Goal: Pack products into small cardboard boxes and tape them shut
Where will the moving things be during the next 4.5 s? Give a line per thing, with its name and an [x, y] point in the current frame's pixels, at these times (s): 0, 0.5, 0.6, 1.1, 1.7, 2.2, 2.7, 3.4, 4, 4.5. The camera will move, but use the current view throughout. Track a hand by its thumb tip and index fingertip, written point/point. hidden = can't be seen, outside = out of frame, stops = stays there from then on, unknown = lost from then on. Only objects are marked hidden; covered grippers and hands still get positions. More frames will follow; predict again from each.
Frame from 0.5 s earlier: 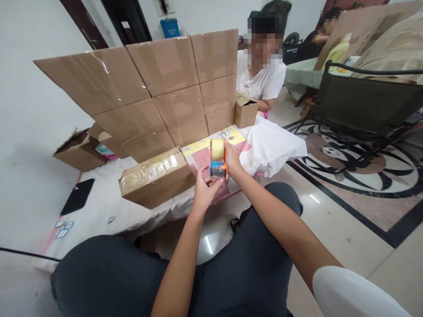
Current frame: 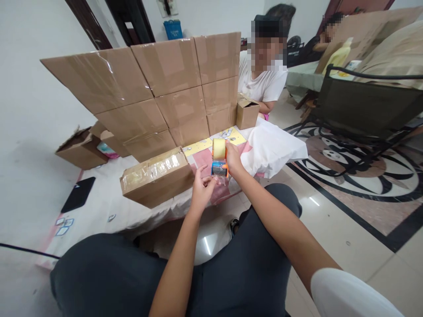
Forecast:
small taped cardboard box: [158, 178] [158, 178] [158, 178] [158, 178] [158, 178] [158, 178] [158, 178] [167, 174] stops
strip of clear tape: hidden hidden [206, 176] [203, 176] [196, 173] [193, 173] [193, 174] hidden hidden hidden
left hand: [218, 177]/[208, 167] [216, 182]/[209, 169] [214, 181]/[208, 170] [203, 174]/[197, 165] [192, 173]/[185, 162] [189, 173]/[180, 160] [188, 174]/[175, 163] [159, 185]/[154, 173] [155, 188]/[150, 170] [159, 189]/[156, 173]
right hand: [226, 138]/[224, 148] [228, 139]/[224, 145] [232, 135]/[227, 141] [225, 142]/[228, 146] [198, 167]/[199, 159] [195, 171]/[196, 159] [193, 168]/[196, 171] [160, 151]/[163, 155] [154, 163]/[155, 164] [158, 164]/[158, 162]

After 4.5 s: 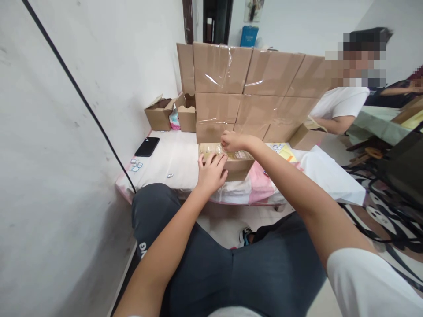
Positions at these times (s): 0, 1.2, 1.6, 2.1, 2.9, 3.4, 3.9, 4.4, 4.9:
left hand: [226, 171]/[228, 157] [238, 186]/[247, 183] [245, 198]/[250, 199] [247, 202]/[250, 202] [228, 171]/[235, 168] [209, 152]/[200, 147] [208, 152]/[198, 147] [239, 180]/[225, 160] [233, 180]/[228, 163]
right hand: [226, 150]/[225, 149] [292, 143]/[289, 144] [281, 149]/[279, 148] [289, 147]/[286, 148] [292, 137]/[290, 139] [255, 156]/[254, 159] [247, 163]/[247, 164] [236, 178]/[238, 172] [232, 177]/[236, 174]

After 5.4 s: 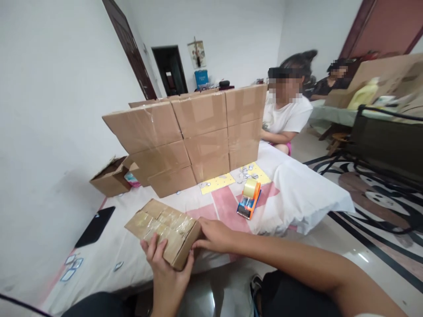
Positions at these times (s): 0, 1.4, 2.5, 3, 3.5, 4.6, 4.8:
small taped cardboard box: [165, 232] [298, 161] [275, 149] stops
small cardboard box with notched flaps: [111, 178] [111, 178] [111, 178] [112, 172] [107, 174] [161, 224] [161, 220]
pink and white soft pack: [132, 180] [132, 180] [132, 180] [130, 174] [127, 168] [205, 227] [217, 225]
left hand: [190, 248]/[169, 239] [310, 174]/[304, 161] unknown
right hand: [190, 251]/[194, 231] [319, 176]/[327, 175] [133, 196]/[128, 193] unknown

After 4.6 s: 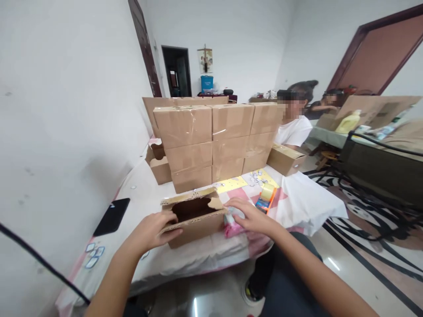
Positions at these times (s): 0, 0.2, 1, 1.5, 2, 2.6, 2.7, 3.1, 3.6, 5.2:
small cardboard box with notched flaps: [194, 217] [192, 213] [188, 222] [187, 217] [187, 218] [185, 221] [186, 220] [183, 215] [182, 212] [185, 216]
pink and white soft pack: [233, 222] [239, 221] [238, 216] [235, 216] [243, 209] [179, 184] [171, 190] [162, 187] [176, 202] [182, 216]
left hand: [179, 230]/[176, 229] [173, 230]/[181, 215] [139, 223]/[158, 204] [175, 213]/[173, 198] [174, 214]/[174, 213] [168, 213]/[161, 216] [164, 214]/[159, 215] [153, 217]/[163, 202] [150, 215]/[153, 187] [156, 212]/[166, 198]
right hand: [234, 218]/[225, 208] [250, 233]/[234, 204] [235, 221]/[230, 210] [242, 228]/[232, 211] [251, 214]/[240, 200] [190, 193]/[186, 171] [183, 198]/[178, 177] [170, 201]/[166, 179] [186, 212]/[178, 199] [189, 210]/[187, 211]

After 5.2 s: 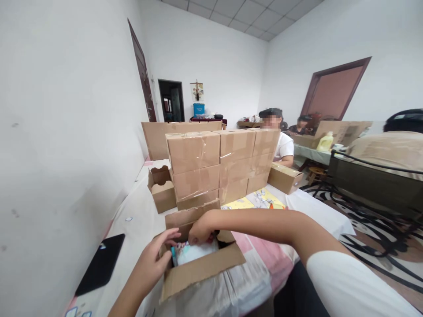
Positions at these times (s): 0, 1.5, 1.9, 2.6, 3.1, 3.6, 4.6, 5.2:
orange and blue tape dispenser: [272, 206] [272, 206] [272, 206] [272, 206] [272, 206] [272, 206] [272, 223] [269, 228]
small cardboard box with notched flaps: [198, 251] [232, 258] [232, 257] [233, 256] [233, 257] [230, 252] [233, 254] [237, 257]
pink and white soft pack: [194, 252] [229, 252] [229, 252] [229, 252] hidden hidden hidden hidden
left hand: [169, 250]/[178, 231] [213, 266]/[218, 255] [217, 259]/[220, 245] [200, 246]/[204, 225] [197, 251]/[192, 223] [201, 257]/[209, 248] [222, 259]/[219, 244] [228, 258]/[224, 243]
right hand: [202, 243]/[201, 245] [242, 223]/[238, 207] [243, 223]/[235, 207] [257, 224]/[245, 217] [253, 228]/[245, 212] [250, 230]/[242, 217] [279, 213]/[276, 212] [278, 223]/[270, 219]

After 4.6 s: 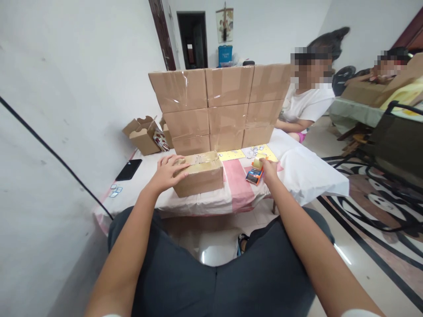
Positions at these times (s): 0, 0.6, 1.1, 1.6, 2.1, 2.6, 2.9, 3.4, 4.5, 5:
orange and blue tape dispenser: [256, 171] [245, 170] [244, 176] [246, 178] [250, 175] [254, 181] stops
left hand: [187, 173]/[190, 166] [190, 172]/[191, 165] [239, 198]/[241, 187] [239, 185]/[238, 183] [248, 189]/[240, 188] [247, 197]/[235, 191] [248, 197]/[236, 192] [246, 196]/[234, 190] [247, 198]/[238, 189] [248, 199]/[240, 190]
right hand: [259, 160]/[259, 160] [245, 162]/[243, 160] [242, 166]/[239, 166] [247, 164]/[243, 171] [259, 165]/[253, 176] [267, 167]/[259, 178] stops

